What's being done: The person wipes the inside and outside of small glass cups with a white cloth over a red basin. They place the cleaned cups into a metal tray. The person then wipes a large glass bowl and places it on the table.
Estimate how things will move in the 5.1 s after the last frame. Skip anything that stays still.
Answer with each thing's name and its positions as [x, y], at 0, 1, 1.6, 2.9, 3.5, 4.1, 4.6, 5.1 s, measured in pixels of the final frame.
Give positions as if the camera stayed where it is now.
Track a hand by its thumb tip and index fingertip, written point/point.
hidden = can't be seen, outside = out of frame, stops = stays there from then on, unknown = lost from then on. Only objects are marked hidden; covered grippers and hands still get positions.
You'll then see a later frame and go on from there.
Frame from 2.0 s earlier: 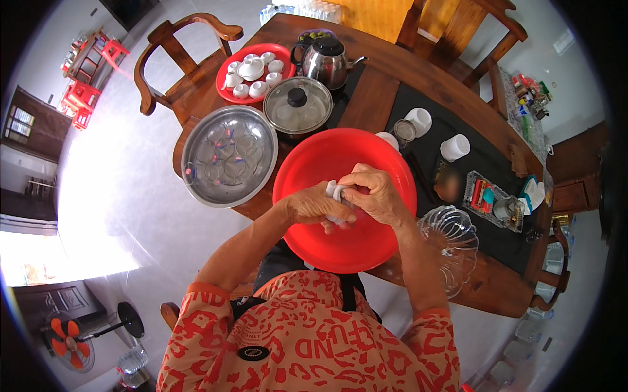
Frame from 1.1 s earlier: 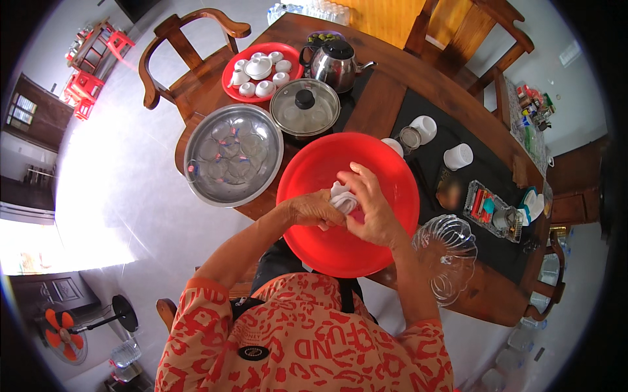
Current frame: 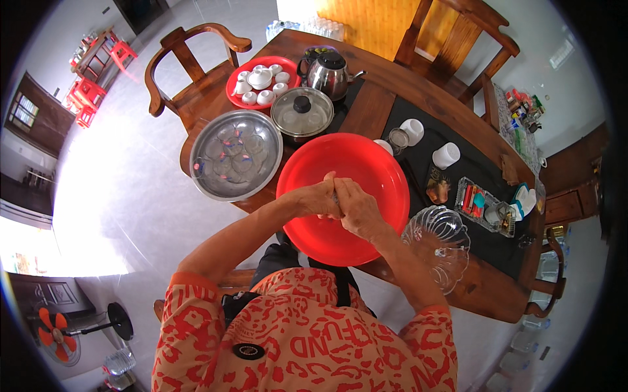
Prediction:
white cloth: [336, 199] [347, 177] [352, 189] [347, 202] [357, 192] [349, 201] [335, 212] [340, 202]
left hand: [343, 219]/[339, 177] [353, 202]/[339, 201] [344, 191]/[333, 186] [355, 229]/[340, 222] [343, 193]/[339, 187] [340, 198]/[336, 192] [332, 200]/[343, 218] [348, 222]/[337, 215]
right hand: [337, 207]/[334, 187] [360, 167]/[367, 171] [353, 188]/[359, 185] [357, 189]/[363, 195] [354, 197]/[356, 194] [341, 214]/[343, 213] [344, 199]/[346, 193] [348, 191]/[356, 194]

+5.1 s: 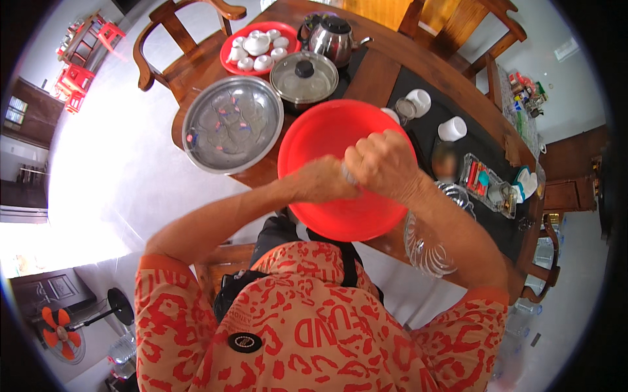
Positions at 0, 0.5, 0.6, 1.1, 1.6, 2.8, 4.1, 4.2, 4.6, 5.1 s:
white cloth: [348, 173] [365, 171] [366, 171] [345, 169] hidden [327, 158] [347, 252] [345, 254] [370, 271] [434, 328]
large red plastic basin: [347, 171] [347, 171] [347, 171] [347, 171] [347, 171] [347, 171] [344, 174] [343, 173] [392, 169] [486, 256]
left hand: [356, 195]/[344, 187] [349, 168]/[344, 164] [349, 167]/[345, 164] [349, 184]/[344, 158] [326, 150]/[330, 155] [319, 154]/[332, 146] [298, 199]/[305, 185] [293, 199]/[300, 184] [328, 193]/[341, 166] [454, 256]/[462, 245]
right hand: [358, 161]/[367, 165] [359, 180]/[363, 180] [357, 181]/[359, 182] [346, 164]/[348, 155] [355, 184]/[358, 180] [337, 160]/[339, 142] [358, 230]/[357, 221] [357, 230]/[355, 220] [392, 241]/[388, 230] [457, 315]/[460, 303]

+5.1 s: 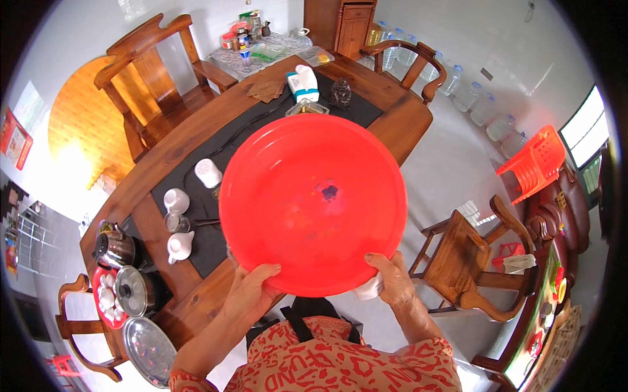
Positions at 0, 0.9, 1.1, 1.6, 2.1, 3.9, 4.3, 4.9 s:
white cloth: [369, 289] [392, 227] [390, 220] [398, 219] [328, 245] [217, 320] [191, 333] [169, 339]
large red plastic basin: [313, 205] [357, 171] [352, 169] [350, 171] [345, 167] stops
large scalloped glass bowl: [278, 237] [278, 237] [278, 237] [278, 237] [282, 239] [188, 335] [168, 350] [151, 355]
round metal tray: [150, 351] [150, 351] [150, 351] [150, 351] [150, 351] outside outside outside
left hand: [277, 265]/[278, 244] [337, 212]/[333, 202] [335, 210]/[330, 203] [348, 229]/[350, 230] [261, 267]/[250, 261] outside outside outside
right hand: [368, 258]/[362, 243] [394, 206]/[386, 203] [390, 200]/[382, 197] [407, 199]/[396, 200] [322, 247]/[322, 231] [215, 318]/[206, 314] [188, 332]/[184, 331] [165, 337]/[163, 337]

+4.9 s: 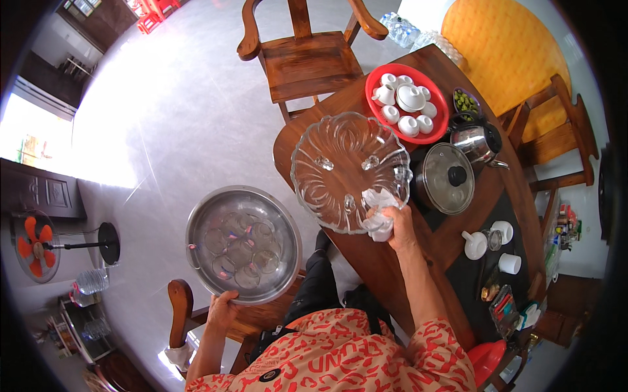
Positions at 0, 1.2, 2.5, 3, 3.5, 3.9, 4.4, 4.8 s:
white cloth: [380, 213] [430, 316] hidden [512, 253] [510, 300] [532, 282] [427, 255] [424, 236]
large scalloped glass bowl: [350, 173] [346, 160] [346, 152] [478, 186] [508, 235] [501, 226] [445, 227] [431, 235]
round metal tray: [243, 245] [408, 282] hidden hidden hidden [418, 274] stops
left hand: [234, 292]/[232, 281] [353, 290]/[358, 284] [321, 205]/[321, 171] [426, 216]/[445, 175] [470, 239]/[493, 204] [449, 254]/[465, 210] [396, 261]/[402, 223] [376, 268]/[385, 228]
right hand: [385, 210]/[376, 197] [431, 304]/[430, 298] [484, 288]/[484, 281] [515, 248]/[516, 238] [526, 293]/[531, 281] [537, 281]/[547, 269] [426, 275]/[441, 255] [431, 245]/[438, 228]

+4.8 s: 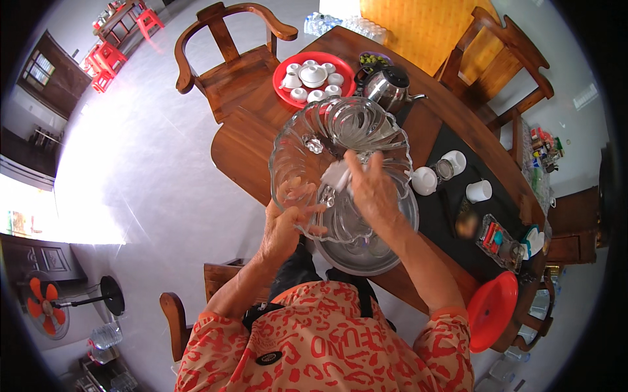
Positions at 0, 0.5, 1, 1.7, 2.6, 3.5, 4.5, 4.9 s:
white cloth: [339, 174] [259, 155] [270, 147] [337, 197] [432, 252] [418, 252] [403, 226] [397, 209]
large scalloped glass bowl: [341, 169] [314, 165] [270, 152] [268, 153] [277, 142] stops
small glass cup with pink and blue print: [318, 206] [318, 206] [318, 206] [318, 206] [318, 206] [348, 195] [384, 201] [373, 204]
left hand: [299, 213]/[299, 179] [276, 218]/[278, 183] [252, 206]/[248, 178] [256, 196]/[251, 178] [305, 213]/[310, 204] [338, 215]/[339, 210] [396, 234]/[389, 195] [387, 226]/[385, 193]
right hand: [351, 181]/[348, 162] [279, 167]/[269, 148] [293, 172]/[281, 153] [345, 205]/[338, 189] [442, 253]/[444, 237] [426, 250]/[426, 234] [403, 233]/[413, 214] [394, 231]/[403, 209]

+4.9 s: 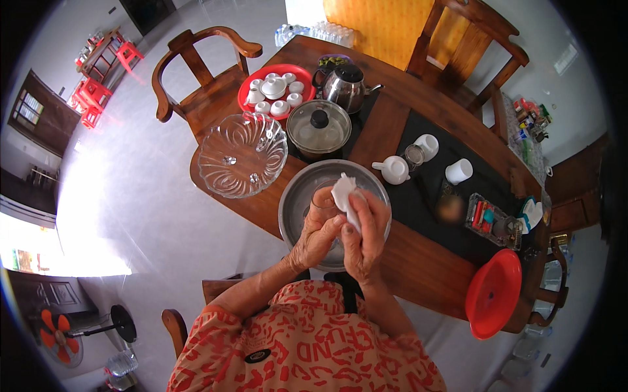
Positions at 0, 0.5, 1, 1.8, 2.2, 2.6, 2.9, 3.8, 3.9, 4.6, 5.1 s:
white cloth: [346, 198] [344, 194] [348, 216] [367, 220] [366, 209] [351, 219] [353, 204] [355, 207] [339, 211] [321, 215] [348, 206]
small glass cup with pink and blue print: [334, 199] [333, 194] [338, 208] [334, 209] [337, 217] [333, 221] [333, 218] [302, 195] [299, 192] [312, 186] [328, 178]
left hand: [343, 217]/[340, 186] [338, 209]/[333, 176] [347, 235]/[338, 191] [342, 232]/[336, 194] [342, 236]/[339, 199] [343, 239]/[341, 202] [340, 236]/[336, 199] [319, 222]/[302, 178] [311, 216]/[300, 177] [308, 194]/[323, 175] [313, 182]/[336, 166]
right hand: [347, 221]/[352, 197] [349, 221]/[349, 200] [366, 230]/[349, 217] [366, 219]/[367, 201] [355, 210]/[355, 200] [348, 228]/[349, 211] [348, 210]/[351, 192] [348, 207]/[368, 183] [328, 213]/[345, 193] [312, 229]/[323, 207] [345, 212]/[352, 191]

